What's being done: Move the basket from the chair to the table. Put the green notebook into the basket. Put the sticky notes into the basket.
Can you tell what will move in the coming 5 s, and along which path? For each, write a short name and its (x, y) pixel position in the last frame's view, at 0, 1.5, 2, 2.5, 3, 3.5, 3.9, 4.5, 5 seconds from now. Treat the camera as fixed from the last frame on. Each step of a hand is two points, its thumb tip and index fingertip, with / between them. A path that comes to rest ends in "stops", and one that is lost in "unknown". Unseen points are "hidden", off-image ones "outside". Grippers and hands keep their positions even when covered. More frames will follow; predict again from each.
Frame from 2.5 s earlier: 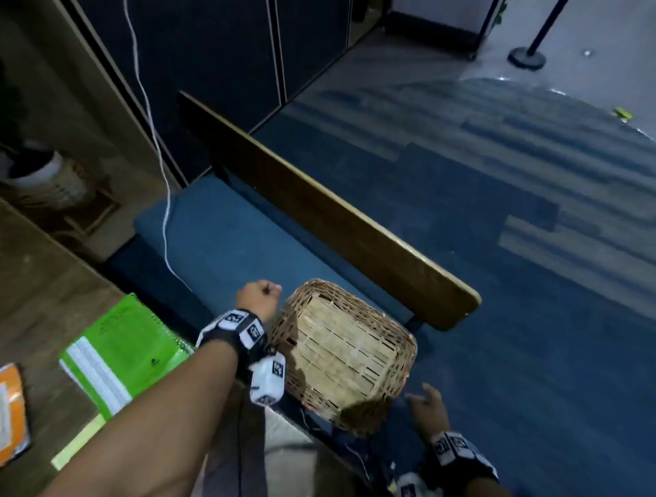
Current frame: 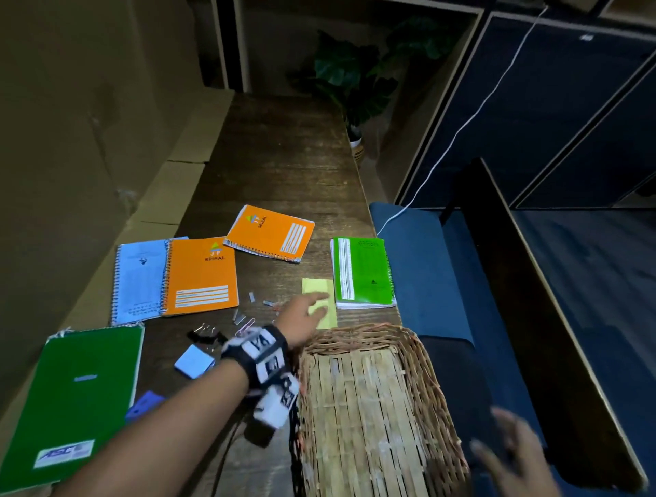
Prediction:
light green spiral notebook with white stripes: (362, 272) (372, 348) (365, 389) (356, 396) stops
yellow sticky note pad: (321, 299) (321, 299) (321, 299) (321, 299) (321, 299) (318, 309) (348, 330) (364, 491) outside
blue stapler: (146, 405) (146, 405) (146, 405) (146, 405) (146, 405) (146, 405) (171, 416) (176, 434) (361, 422)

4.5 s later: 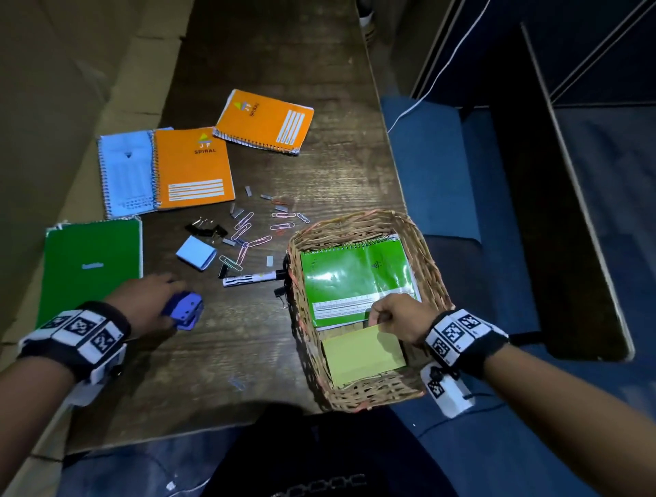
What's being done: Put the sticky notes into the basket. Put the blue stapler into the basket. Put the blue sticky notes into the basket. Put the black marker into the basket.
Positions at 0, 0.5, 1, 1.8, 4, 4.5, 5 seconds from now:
blue stapler: (184, 308) (357, 281) (416, 309) (412, 342) (409, 338) stops
small light blue sticky note pack: (196, 252) (196, 252) (196, 252) (196, 252) hidden hidden (384, 344)
white marker with black cap: (254, 278) (254, 278) (254, 278) (254, 278) (254, 278) (279, 245) (327, 182)
left hand: (179, 322)/(193, 286) (373, 301)/(358, 266) (414, 309)/(415, 314) (257, 276)/(269, 273) unknown
right hand: (389, 318)/(372, 328) (402, 273)/(390, 256) (423, 307)/(409, 280) (404, 336)/(406, 320) unknown

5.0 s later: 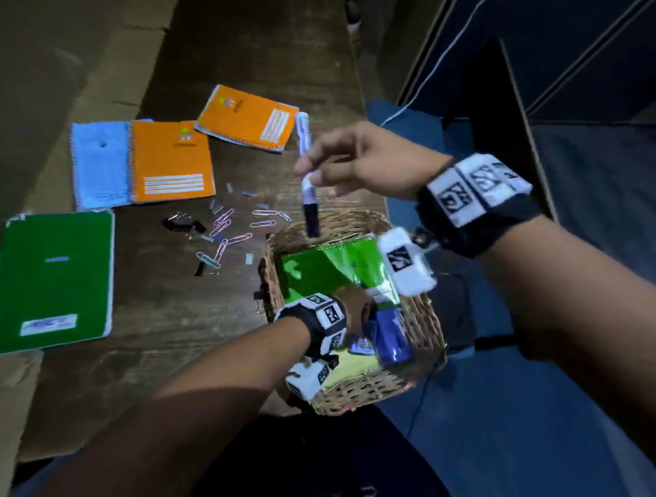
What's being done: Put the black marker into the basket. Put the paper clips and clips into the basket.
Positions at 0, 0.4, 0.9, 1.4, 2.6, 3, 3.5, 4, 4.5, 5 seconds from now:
small light blue sticky note pack: (363, 343) (367, 330) stops
white marker with black cap: (308, 174) (374, 330) (333, 377) hidden (342, 369) stops
black binder clip: (201, 270) (201, 270) hidden hidden (287, 315) (320, 336) (325, 338) (330, 341) (335, 343) (335, 343)
black binder clip: (258, 296) (258, 296) (258, 296) hidden (327, 321) (333, 316) (340, 311) (346, 306) stops
left hand: (359, 330)/(366, 317) (345, 302)/(357, 296) (212, 284)/(225, 274) (204, 268)/(206, 254) (305, 322)/(299, 322) (311, 320)/(327, 320) (197, 267)/(209, 251) (191, 284)/(195, 287) (211, 273)/(209, 269) (281, 322)/(284, 320)
right hand: (312, 179)/(299, 174) (416, 333)/(401, 339) (363, 364)/(338, 362) (244, 292)/(244, 287) (333, 329)/(331, 325) (370, 316)/(361, 303) (270, 279)/(271, 271) (234, 267)/(239, 263) (229, 298)/(238, 293) (329, 317)/(323, 328)

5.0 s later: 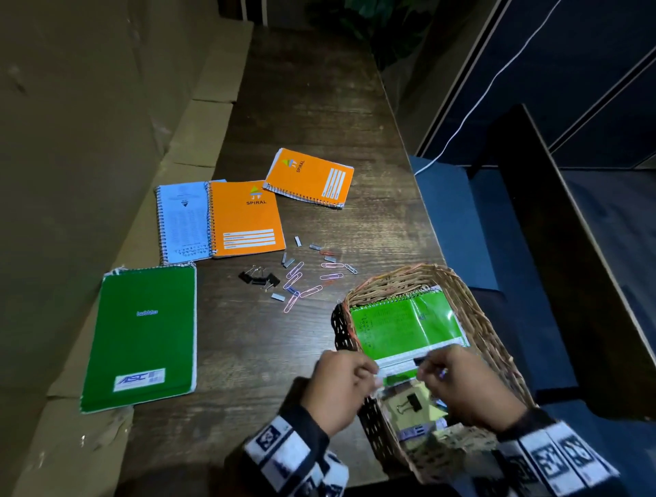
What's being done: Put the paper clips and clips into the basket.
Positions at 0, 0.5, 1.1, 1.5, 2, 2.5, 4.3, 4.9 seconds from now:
white paper clip: (351, 268) (351, 268) (351, 268) (358, 258) (368, 244) hidden hidden hidden
left hand: (379, 382)/(380, 379) (321, 296)/(325, 290) (337, 310)/(341, 313) (320, 309)/(328, 309) (378, 344)/(382, 334) (393, 385)/(400, 368) (212, 311)/(200, 301) (251, 279)/(248, 276)
right hand: (426, 376)/(428, 390) (436, 394)/(414, 391) (374, 259)/(378, 248) (360, 261)/(349, 245) (377, 247)/(369, 248) (434, 349)/(427, 352) (348, 261)/(345, 259) (335, 263)/(343, 263)

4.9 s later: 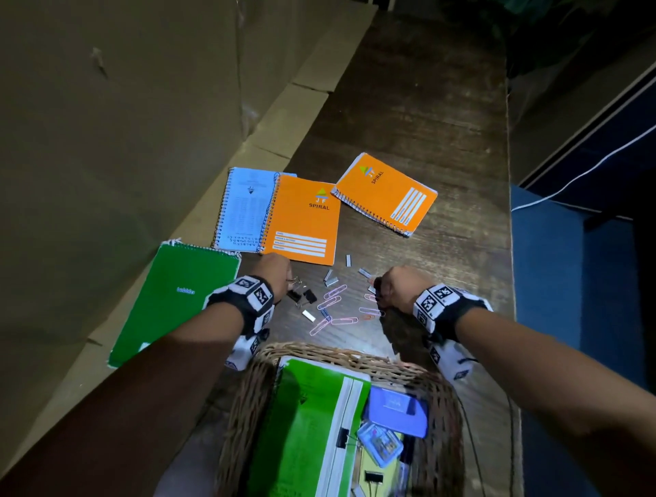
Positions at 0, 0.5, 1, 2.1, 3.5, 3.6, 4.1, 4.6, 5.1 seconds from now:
pink paper clip: (371, 298) (389, 285) (394, 425) hidden hidden hidden hidden hidden hidden
black binder clip: (310, 296) (310, 296) (310, 296) (310, 296) (310, 296) (310, 296) (329, 330) (357, 378) (367, 485)
strip of staples: (365, 273) (365, 273) (365, 273) (365, 273) (365, 273) (365, 273) (365, 271) (377, 293) (394, 323)
left hand: (289, 287)/(287, 283) (310, 316)/(310, 313) (339, 455)/(350, 449) (305, 305)/(287, 297) (298, 286)/(295, 280) (309, 295)/(302, 285) (313, 302)/(301, 292) (362, 398)/(363, 379) (372, 495)/(364, 464)
right hand: (380, 300)/(390, 302) (410, 297)/(395, 285) (411, 420)/(394, 424) (378, 289)/(374, 284) (399, 459)/(384, 462) (394, 414)/(372, 409) (376, 273)/(376, 267) (367, 283)/(374, 275) (402, 333)/(402, 328)

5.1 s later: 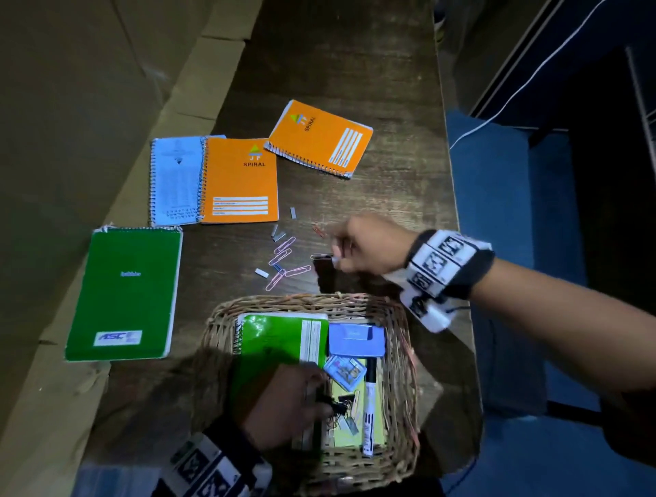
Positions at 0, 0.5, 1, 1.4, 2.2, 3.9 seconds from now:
pink paper clip: (323, 257) (323, 257) (323, 257) (317, 257) (327, 231) hidden
left hand: (335, 411)/(327, 389) (250, 256)/(251, 251) (261, 273)/(262, 269) (254, 263)/(255, 267) (353, 415)/(358, 396) (274, 267)/(275, 253)
right hand: (342, 265)/(343, 261) (361, 382)/(362, 382) (344, 251)/(336, 240) (328, 252)/(329, 246) (337, 234)/(327, 230) (326, 233)/(318, 230)

